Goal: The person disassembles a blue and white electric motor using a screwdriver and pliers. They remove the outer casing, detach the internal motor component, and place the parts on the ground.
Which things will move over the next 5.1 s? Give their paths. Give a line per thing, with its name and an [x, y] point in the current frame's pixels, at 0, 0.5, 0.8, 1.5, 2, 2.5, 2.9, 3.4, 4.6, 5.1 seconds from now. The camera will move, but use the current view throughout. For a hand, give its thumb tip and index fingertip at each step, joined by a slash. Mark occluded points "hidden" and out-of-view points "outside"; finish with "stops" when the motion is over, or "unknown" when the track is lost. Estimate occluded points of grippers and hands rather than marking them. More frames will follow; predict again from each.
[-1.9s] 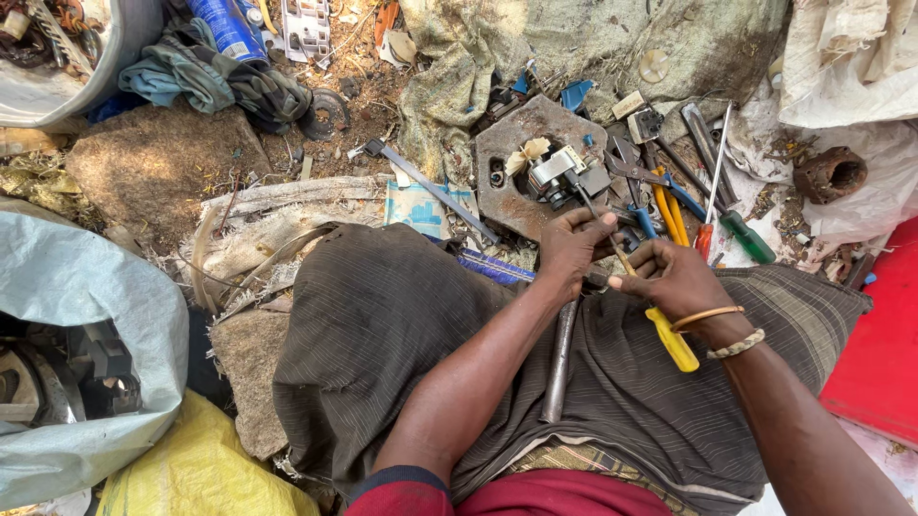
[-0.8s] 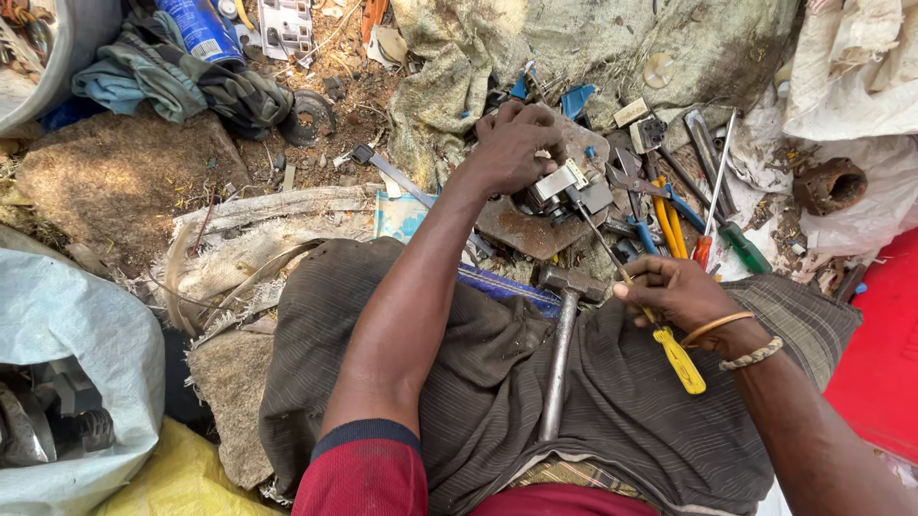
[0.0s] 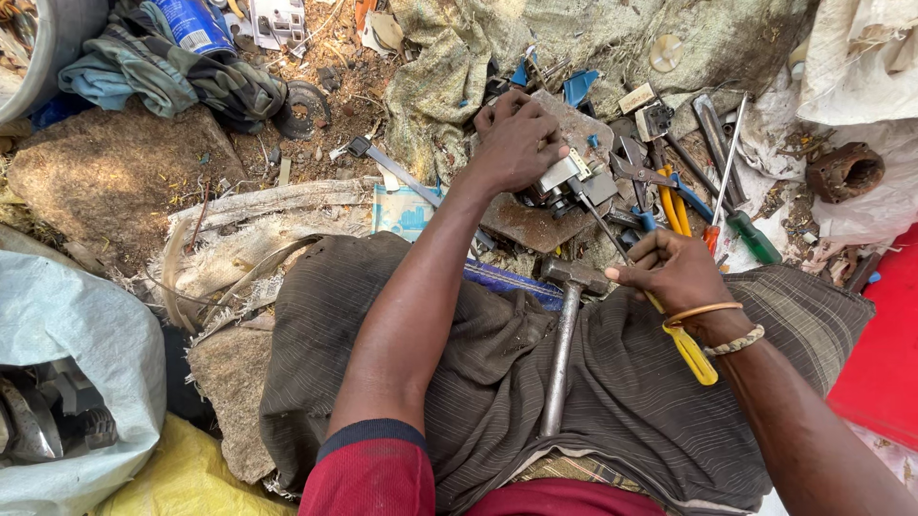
small electric motor with white fan: [568, 175] [568, 177] [570, 178] [579, 176] [581, 174] [555, 170] [555, 170] [555, 170] [571, 198] [581, 205]
yellow-handled screwdriver: [648, 292] [639, 295] [639, 300] [636, 288] [633, 239] [617, 255] [657, 299] [640, 279] [606, 253] [623, 247]
black plastic motor cover: hidden hidden hidden hidden hidden hidden hidden hidden [578, 226] [578, 248]
small flat metal strip: hidden hidden hidden hidden hidden [554, 219] [51, 312] hidden hidden hidden
left hand: [562, 155]/[554, 152] [574, 151]/[556, 157] [570, 154]/[556, 155] [577, 141]/[561, 140] [579, 138]/[560, 149] [553, 176]/[570, 193] [4, 307]/[61, 304] [480, 144]/[465, 124] [555, 202]/[559, 166] [568, 205]/[574, 197]
right hand: [615, 270]/[626, 267] [614, 263]/[615, 267] [613, 262]/[616, 261] [595, 227]/[608, 225] [582, 218]/[599, 213] [591, 256]/[607, 239] [611, 264]/[610, 269] [633, 196]/[625, 204] [564, 258]/[598, 215] [593, 242]/[602, 223]

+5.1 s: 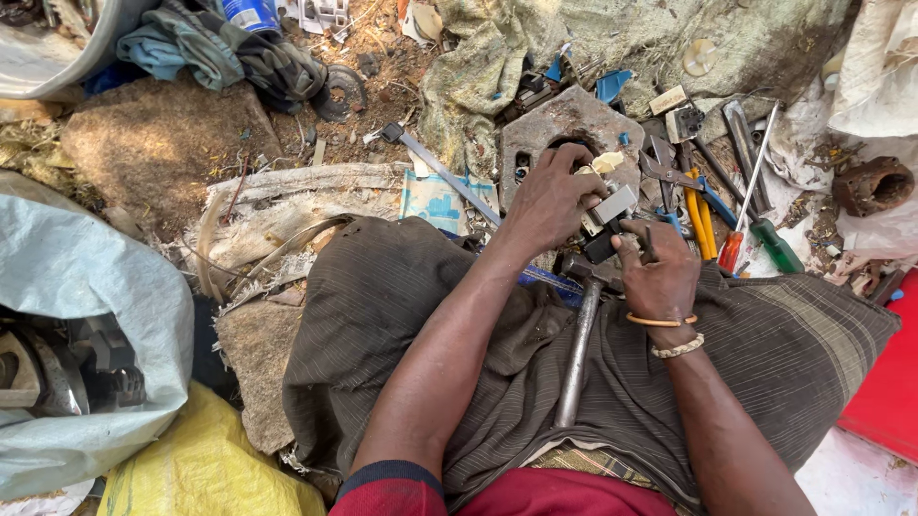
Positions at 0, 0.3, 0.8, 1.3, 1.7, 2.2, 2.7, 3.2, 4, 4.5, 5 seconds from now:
yellow-handled screwdriver: [645, 247] [641, 254] [628, 257] [625, 254] [623, 253] [616, 254] [615, 257] [618, 252] [729, 267] [744, 216] [744, 216]
black plastic motor cover: [598, 247] [597, 246] [592, 247] [592, 246] [591, 245] [590, 244] [595, 244] [593, 244] [593, 244] [593, 244] [583, 235]
small metal motor piece: hidden hidden hidden hidden hidden hidden [576, 195] [537, 214] hidden hidden hidden
left hand: [593, 202]/[598, 195] [602, 197]/[596, 191] [602, 194]/[591, 193] [605, 196]/[590, 195] [605, 195]/[589, 192] [590, 179]/[578, 187] [593, 197]/[579, 199] [537, 195]/[546, 199] outside [514, 194]/[499, 178] [578, 250]/[563, 221]
right hand: [615, 240]/[625, 222] [615, 241]/[625, 227] [612, 239]/[621, 236] [610, 240]/[620, 234] [610, 241]/[619, 234] [606, 245]/[614, 233] [614, 249]/[617, 241] [617, 249]/[620, 236] [722, 222]/[700, 225] [653, 215]/[685, 161] [597, 240]/[600, 181]

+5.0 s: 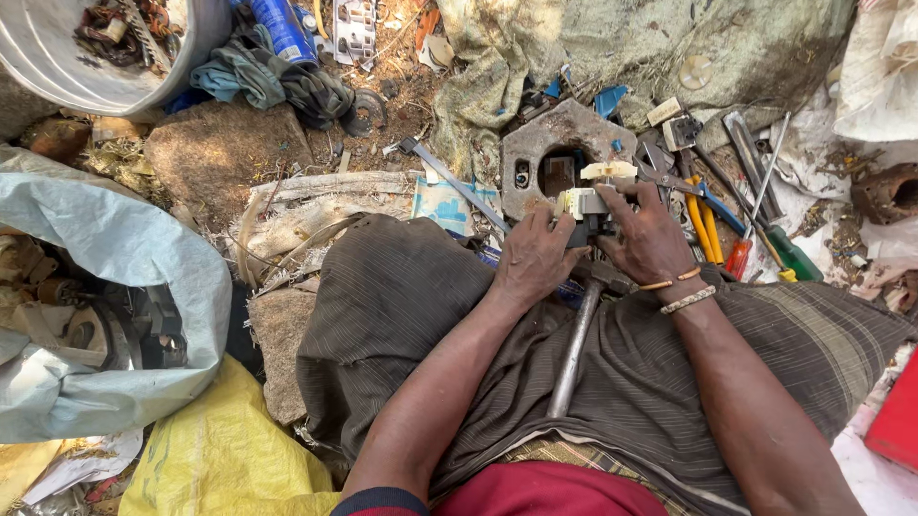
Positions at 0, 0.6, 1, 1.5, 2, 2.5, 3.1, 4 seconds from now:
small electric motor with white fan: [591, 199] [598, 202] [606, 199] [628, 233] [625, 232] [623, 226] [629, 224] [624, 208]
black plastic motor cover: [578, 234] [571, 230] [564, 214] [581, 239] [574, 230] [568, 228] [580, 243] [557, 218]
left hand: [582, 254]/[566, 225] [563, 246]/[565, 215] [596, 233]/[568, 203] [612, 261]/[582, 231] [607, 247]/[584, 238] [589, 228]/[579, 251] [604, 257]/[587, 255] [546, 225]/[549, 188]
right hand: [601, 245]/[601, 188] [598, 248]/[615, 193] [593, 236]/[633, 189] [642, 234]/[635, 215] [653, 225]/[627, 227] [630, 224]/[620, 226] [656, 208]/[641, 210] [622, 215]/[624, 195]

